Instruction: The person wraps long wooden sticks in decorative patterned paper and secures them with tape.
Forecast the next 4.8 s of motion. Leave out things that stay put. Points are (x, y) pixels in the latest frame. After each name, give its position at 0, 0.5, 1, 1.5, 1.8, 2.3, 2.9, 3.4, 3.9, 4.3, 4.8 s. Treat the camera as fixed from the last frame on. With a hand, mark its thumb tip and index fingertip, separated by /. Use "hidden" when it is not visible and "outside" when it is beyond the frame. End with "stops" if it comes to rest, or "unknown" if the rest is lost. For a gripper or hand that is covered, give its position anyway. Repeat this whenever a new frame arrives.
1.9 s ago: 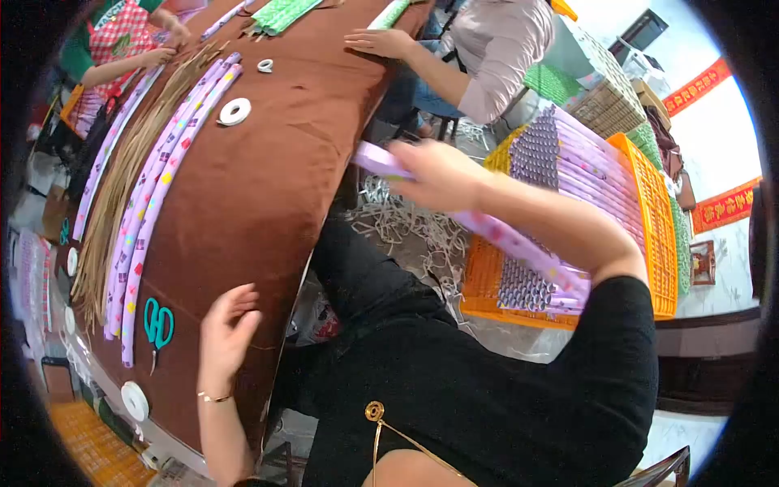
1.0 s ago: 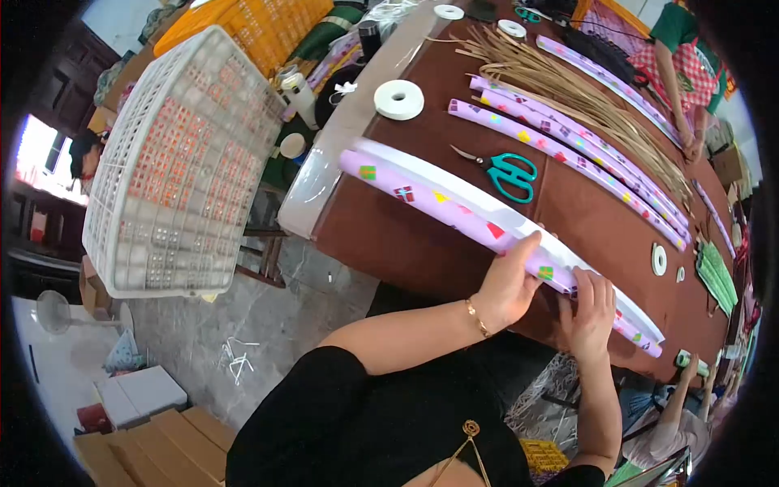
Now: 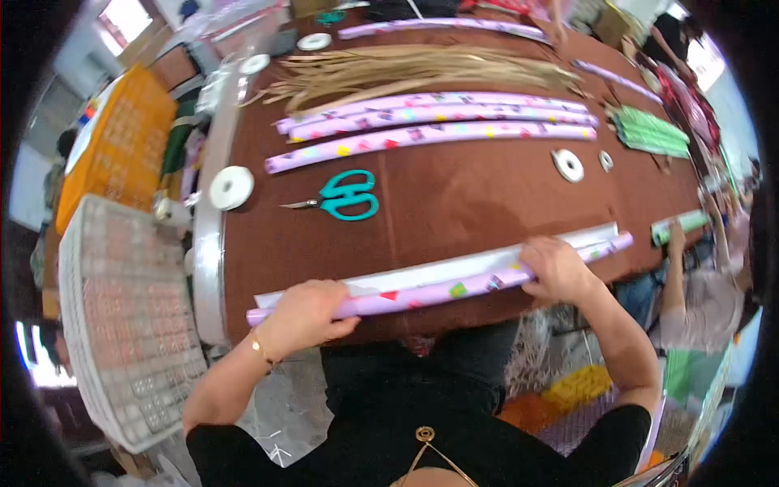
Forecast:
purple patterned wrapping paper roll: (448, 291) (450, 274) (457, 267) (459, 281) (448, 284) (443, 283) (449, 283) (436, 287) (394, 292) (395, 282) (391, 279)
white tape roll: (568, 164) (568, 164) (568, 164) (568, 164) (568, 164) (568, 164) (563, 160) (479, 167) (306, 279) (315, 272) (337, 271)
left hand: (350, 322)/(344, 300) (342, 318)/(333, 297) (372, 302)/(363, 282) (360, 313)/(345, 281) (365, 312)/(350, 281) (366, 311)/(348, 281) (363, 309)/(349, 282) (345, 314)/(336, 291) (297, 296)/(287, 279) (290, 291)/(292, 285) (285, 287)/(281, 286)
right hand: (530, 281)/(528, 261) (547, 253)/(548, 240) (541, 254)/(550, 236) (527, 273)/(545, 245) (439, 162)/(440, 153) (377, 89)/(376, 85) (555, 164)/(566, 156) (483, 164)/(477, 160) (313, 289)/(322, 278) (312, 295)/(333, 275) (335, 281)/(348, 270)

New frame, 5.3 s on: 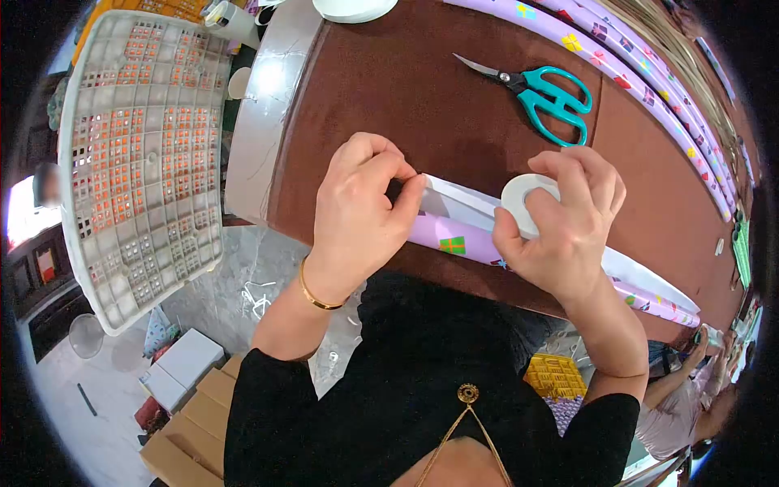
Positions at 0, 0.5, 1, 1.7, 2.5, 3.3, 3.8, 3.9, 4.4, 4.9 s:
white tape roll: (532, 205) (531, 202) (531, 201) (532, 202) (619, 249) (608, 242) (604, 243) (604, 242) (601, 242) (595, 240)
left hand: (415, 181)/(402, 181) (415, 179)/(404, 181) (418, 179)/(406, 180) (443, 220)/(443, 192) (453, 232)/(453, 192) (453, 230)/(449, 191) (457, 230)/(449, 190) (458, 230)/(449, 191) (456, 229)/(448, 191) (466, 238)/(449, 191)
right hand: (516, 210)/(536, 205) (512, 209)/(534, 203) (512, 210)/(534, 205) (511, 209)/(532, 202) (602, 248)/(624, 250) (585, 234)/(611, 241) (580, 234)/(608, 241) (581, 234)/(607, 239) (579, 230)/(603, 236) (576, 229)/(600, 234)

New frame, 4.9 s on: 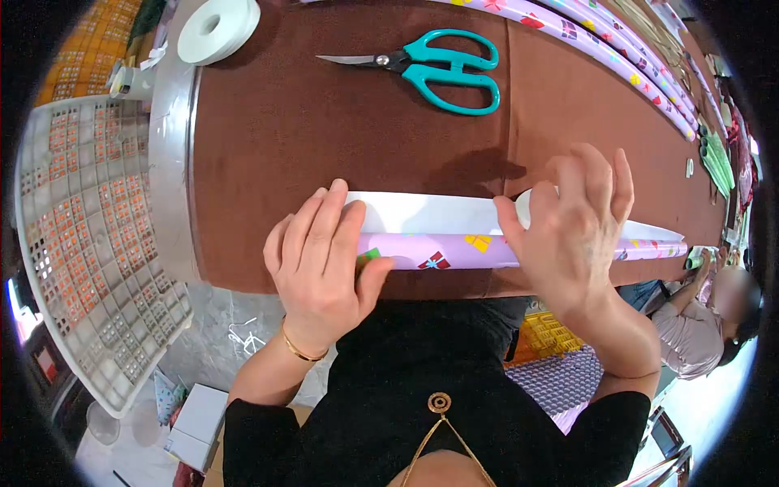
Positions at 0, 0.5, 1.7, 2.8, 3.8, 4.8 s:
purple patterned wrapping paper roll: (514, 248) (515, 250) (559, 248) (560, 247) (556, 250) (498, 267)
white tape roll: (536, 212) (533, 214) (640, 232) (621, 223) (616, 223) (602, 242)
left hand: (381, 251)/(351, 205) (438, 267)/(405, 208) (480, 266)/(495, 216) (485, 265)/(491, 215) (520, 278)/(547, 223) (536, 282)/(558, 239)
right hand: (513, 202)/(544, 200) (513, 201)/(542, 194) (628, 229)/(649, 230) (607, 219)/(629, 227) (602, 213)/(624, 213) (589, 252)/(611, 241)

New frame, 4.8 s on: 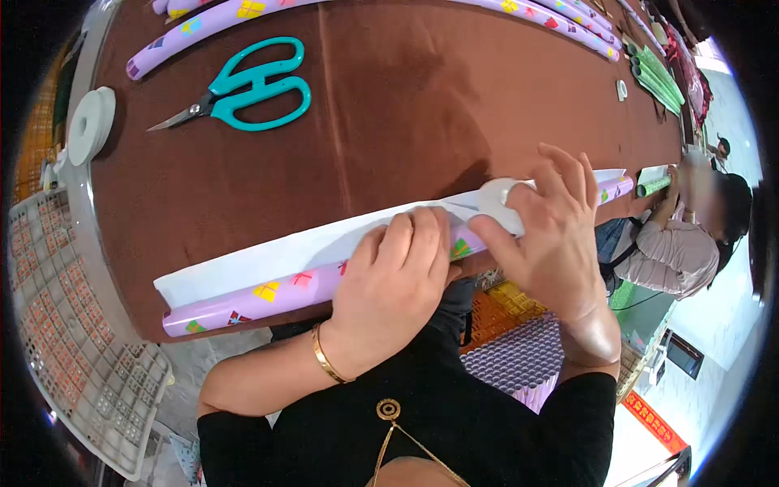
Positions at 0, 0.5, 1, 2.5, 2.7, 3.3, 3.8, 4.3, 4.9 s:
purple patterned wrapping paper roll: (389, 263) (411, 251) (418, 250) (416, 252) (415, 254) (393, 256) (409, 254) (402, 252) (412, 254)
white tape roll: (503, 205) (599, 191) (581, 181) (575, 181) (573, 181) (559, 185) (555, 184) (544, 185) (561, 190)
left hand: (435, 270)/(438, 217) (441, 262)/(441, 207) (436, 264)/(448, 209) (435, 263)/(445, 211) (436, 262)/(442, 212) (419, 265)/(423, 221) (455, 264)/(459, 209) (484, 253)/(493, 206) (514, 246)/(515, 195)
right hand: (487, 221)/(516, 200) (591, 193)/(613, 191) (570, 183)/(590, 181) (560, 180)/(584, 177) (559, 181)/(582, 178) (548, 180)/(573, 172) (546, 179)/(570, 161) (535, 180)/(558, 163) (552, 198)/(572, 189)

